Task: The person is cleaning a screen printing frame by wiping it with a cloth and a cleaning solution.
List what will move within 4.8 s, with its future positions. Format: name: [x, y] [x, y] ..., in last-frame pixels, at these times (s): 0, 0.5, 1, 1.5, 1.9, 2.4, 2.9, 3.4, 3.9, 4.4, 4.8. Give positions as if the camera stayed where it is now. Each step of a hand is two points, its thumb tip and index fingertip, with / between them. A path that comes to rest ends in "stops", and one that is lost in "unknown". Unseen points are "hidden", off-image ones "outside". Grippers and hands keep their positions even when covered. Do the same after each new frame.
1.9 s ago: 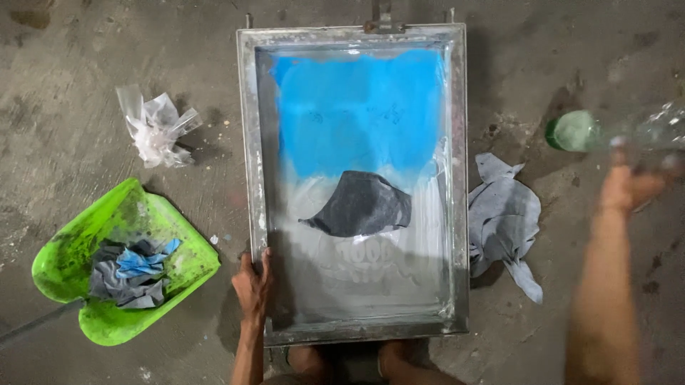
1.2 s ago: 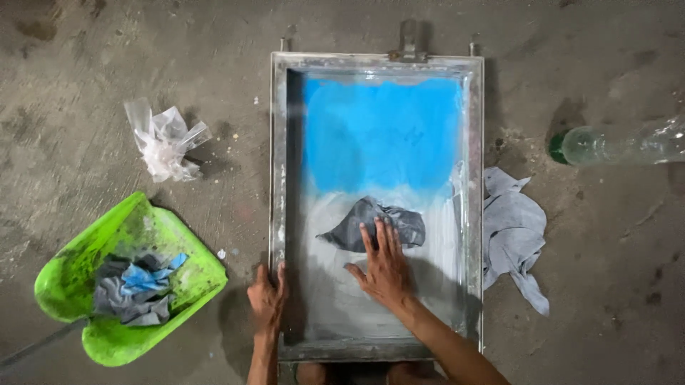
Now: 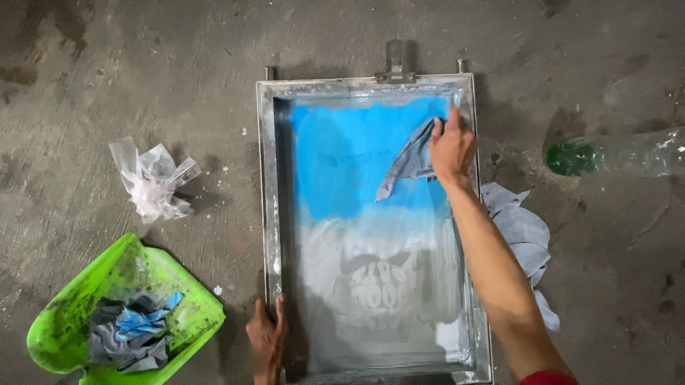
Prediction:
dark gray rag: [417, 156] [422, 146] [326, 114] [297, 140] [312, 244] [336, 220] [348, 174] [380, 134] [424, 110] [362, 223] [439, 231]
left hand: [282, 300]/[272, 316] [282, 301]/[272, 316] [284, 305]/[268, 307] [283, 309]/[273, 311] [283, 306]/[273, 312] [280, 304]/[271, 316] [283, 307]/[270, 313] [285, 309]/[272, 317] [288, 307]/[272, 319] [286, 324]/[270, 328] [287, 330]/[270, 340]
right hand: [437, 127]/[444, 121] [383, 158]/[418, 134] [301, 148]/[311, 106] [287, 192]/[281, 154] [319, 278]/[297, 256] [336, 254]/[336, 223] [336, 203]/[338, 167] [359, 178]/[361, 141] [387, 120]/[408, 100] [349, 269]/[344, 226] [404, 257]/[424, 213]

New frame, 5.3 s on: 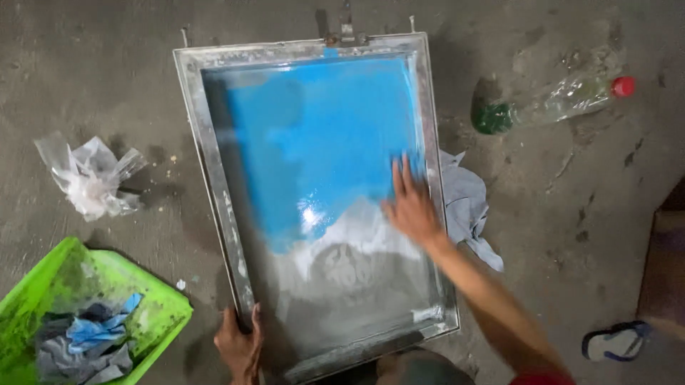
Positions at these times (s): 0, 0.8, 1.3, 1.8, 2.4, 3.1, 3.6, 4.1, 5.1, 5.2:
metal screen printing frame with blue mesh: [325, 203] [329, 198] [327, 196] [322, 193] [326, 190] [311, 198] [313, 201] [324, 203] stops
dark gray rag: [405, 171] [315, 224] [316, 277] [287, 289] [342, 268] [99, 353] stops
rounded light gray rag: hidden hidden hidden hidden hidden hidden [460, 207] [470, 227] [345, 205] [364, 199]
tapered light gray rag: hidden hidden hidden hidden hidden hidden [456, 212] [459, 235] [270, 227] [239, 242]
left hand: [258, 309]/[242, 323] [249, 296]/[236, 302] [248, 290]/[238, 297] [244, 286]/[234, 296] [244, 285]/[230, 288] [253, 297]/[241, 287] [258, 280]/[228, 271] [411, 254]/[410, 235] [248, 260]/[247, 269] [211, 270]/[208, 281]
right hand: [377, 199]/[397, 160] [310, 275]/[306, 240] [327, 330]/[315, 297] [301, 338]/[284, 315] [348, 287]/[332, 286] [240, 292]/[221, 275] [449, 225]/[461, 218] [474, 228]/[474, 222] [382, 210]/[384, 204] [388, 210]/[399, 197]

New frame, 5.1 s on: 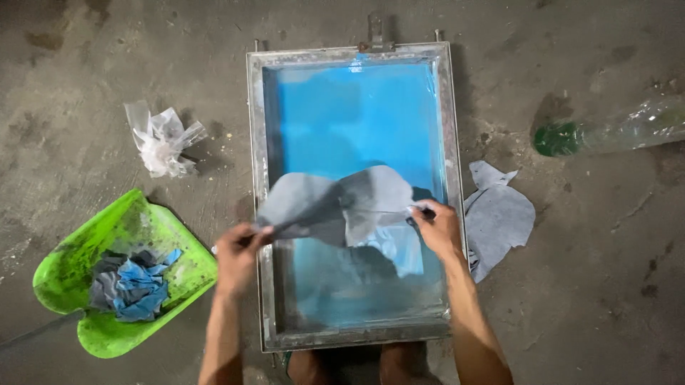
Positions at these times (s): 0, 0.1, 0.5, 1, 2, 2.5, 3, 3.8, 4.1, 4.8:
metal screen printing frame with blue mesh: [359, 197] [359, 197] [359, 197] [350, 184] [352, 189] [359, 184] [354, 182] [357, 198] stops
rounded light gray rag: [377, 199] [397, 198] [387, 194] [386, 189] [387, 189] [411, 86] [296, 88] [309, 124] [307, 200] [352, 104]
tapered light gray rag: [300, 205] [270, 215] [216, 195] stops
left hand: [273, 229]/[271, 238] [239, 233]/[236, 243] [244, 214]/[214, 207] [261, 197]/[253, 199] [263, 195]/[257, 199] [271, 197]/[259, 195] [258, 197]/[257, 198] [256, 205]/[255, 204] [252, 204]/[253, 204] [258, 206]/[255, 206]
right hand: [413, 211]/[417, 205] [420, 211]/[434, 201] [365, 216]/[381, 182] [366, 213]/[369, 183] [364, 196]/[383, 172] [379, 84]/[407, 67] [265, 120]/[269, 86] [300, 172]/[290, 129] [293, 236]/[281, 198] [320, 136]/[333, 102]

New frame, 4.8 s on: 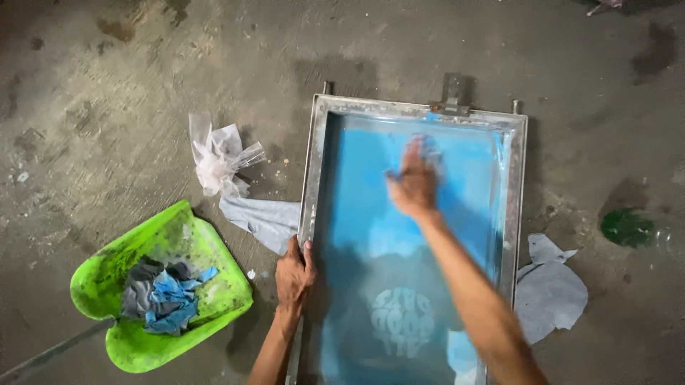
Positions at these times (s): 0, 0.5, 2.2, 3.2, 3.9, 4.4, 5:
rounded light gray rag: [424, 156] [390, 208] [359, 202] [347, 374] [436, 331] [429, 330] [432, 300]
right hand: [383, 182]/[403, 150] [374, 235]/[387, 193] [345, 254]/[341, 206] outside [445, 327]/[434, 312] [387, 354]/[415, 323] [418, 332]/[421, 308]

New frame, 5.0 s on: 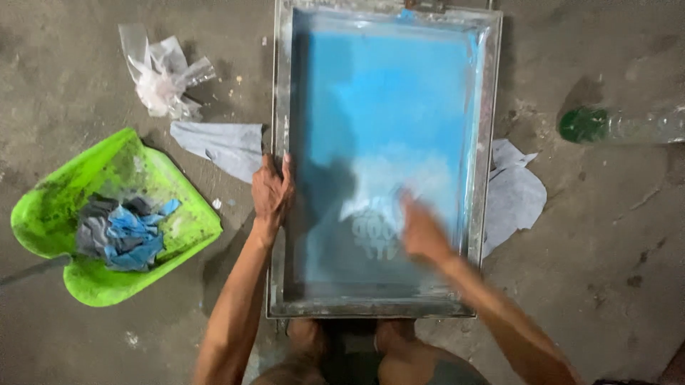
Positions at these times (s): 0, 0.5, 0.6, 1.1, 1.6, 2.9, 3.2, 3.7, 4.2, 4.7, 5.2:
rounded light gray rag: [405, 207] [360, 209] [322, 252] [407, 145] [457, 133] [446, 259] [377, 274] [326, 135] [317, 32] [307, 184] [301, 144]
left hand: [286, 155]/[279, 166] [286, 156]/[280, 168] [285, 158]/[280, 170] [284, 159]/[279, 169] [280, 157]/[280, 170] [281, 159]/[278, 164] [271, 159]/[276, 173] [277, 168]/[282, 164] [275, 166]/[280, 156] [276, 168]/[287, 162] [277, 174]/[283, 163]
right hand: [392, 239]/[394, 216] [343, 264]/[337, 225] [334, 279]/[326, 244] [388, 178]/[393, 149] [423, 148]/[446, 116] [435, 283]/[441, 257] [390, 296]/[377, 277] [331, 128]/[330, 127] [317, 34]/[312, 31] [305, 183]/[300, 182] [304, 152]/[293, 151]

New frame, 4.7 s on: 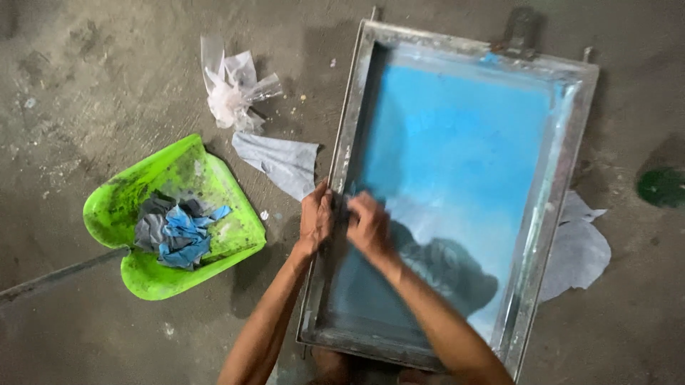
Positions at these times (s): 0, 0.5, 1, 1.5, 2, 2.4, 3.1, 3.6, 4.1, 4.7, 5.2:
rounded light gray rag: [351, 205] [352, 166] [378, 189] [339, 297] [526, 186] [528, 88] [397, 109] [188, 208] stops
tapered light gray rag: [281, 161] [281, 161] [281, 161] [281, 161] [281, 161] [281, 161] [281, 161] [281, 161] [421, 98] outside [532, 22]
left hand: [327, 192]/[336, 183] [327, 198]/[332, 185] [324, 192]/[329, 178] [326, 198]/[329, 182] [327, 196]/[330, 191] [336, 201]/[334, 189] [332, 212]/[332, 207] [324, 212]/[330, 215] [337, 208]/[337, 219] [345, 201]/[337, 214] [345, 203]/[335, 208]
right hand: [353, 209]/[348, 208] [358, 180]/[348, 180] [382, 205]/[374, 199] [344, 320]/[337, 315] [527, 202]/[522, 185] [542, 88]/[537, 78] [391, 106]/[391, 97] [290, 148]/[286, 124] [455, 97]/[456, 87] [527, 53]/[533, 15] [507, 76]/[517, 46]

